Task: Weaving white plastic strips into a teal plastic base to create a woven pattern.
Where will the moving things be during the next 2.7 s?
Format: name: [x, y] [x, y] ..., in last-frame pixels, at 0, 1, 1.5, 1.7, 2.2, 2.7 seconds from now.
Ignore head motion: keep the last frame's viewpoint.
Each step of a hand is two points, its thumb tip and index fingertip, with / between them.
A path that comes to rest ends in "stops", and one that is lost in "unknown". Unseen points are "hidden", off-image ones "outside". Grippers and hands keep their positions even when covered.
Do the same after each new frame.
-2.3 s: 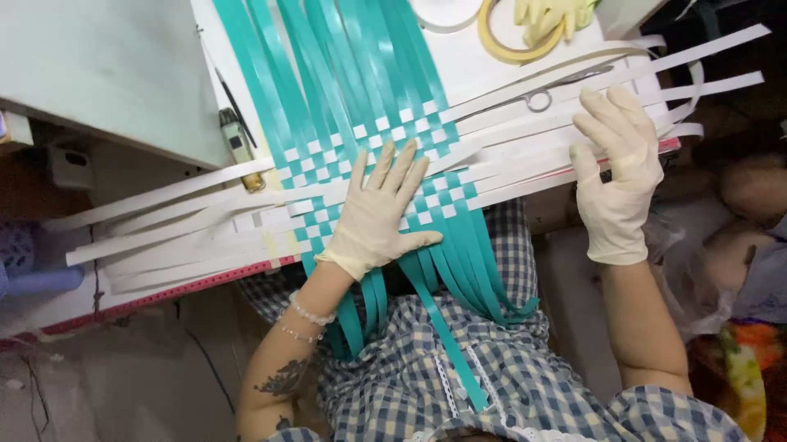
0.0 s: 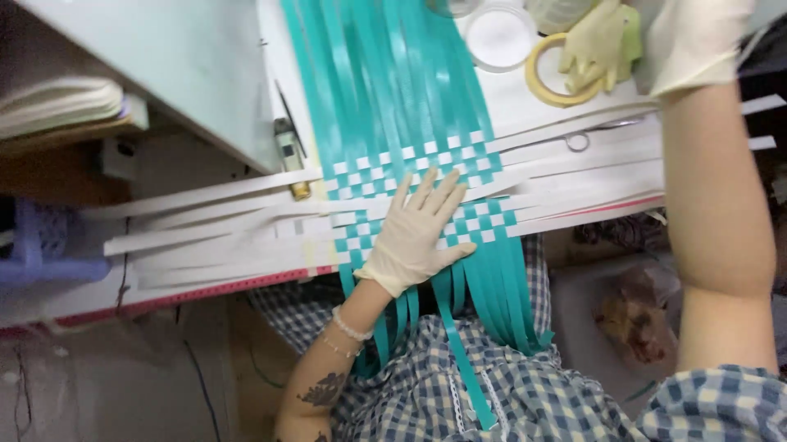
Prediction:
red-handled craft knife: hidden [519, 129] [518, 130] [518, 133] [557, 99] [551, 126]
left hand: [480, 253]/[466, 187] [488, 247]/[467, 174] stops
right hand: outside [485, 128]/[482, 148] [488, 127]/[485, 150] [483, 126]/[484, 154] [515, 94]/[511, 88] [517, 121]/[531, 143]

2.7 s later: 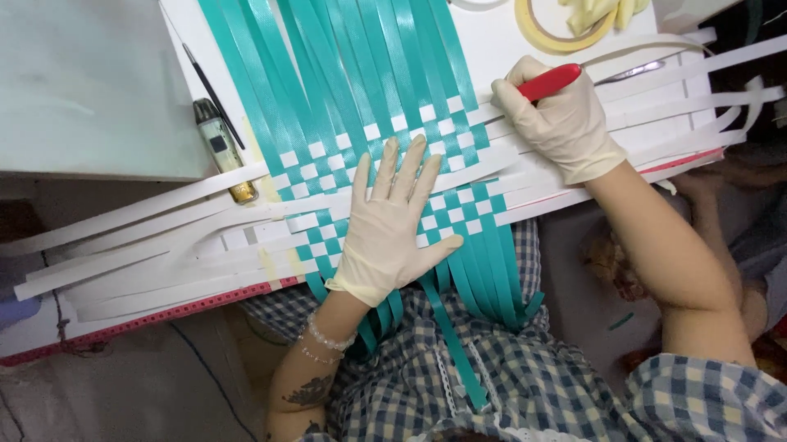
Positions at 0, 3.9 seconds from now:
left hand: [467, 240]/[439, 156] [462, 257]/[435, 177]
right hand: [498, 81]/[515, 108] [594, 73]/[589, 22]

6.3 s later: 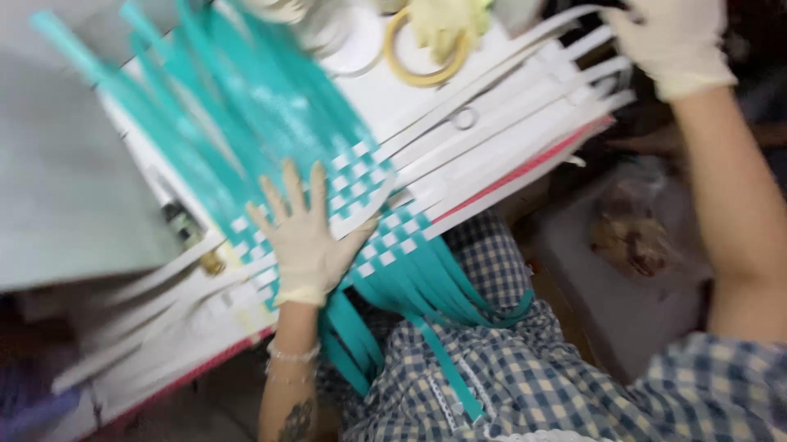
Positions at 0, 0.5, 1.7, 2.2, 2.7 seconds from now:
left hand: [379, 219]/[317, 161] [311, 255]/[220, 205] [330, 259]/[272, 209] [293, 234]/[228, 178] outside

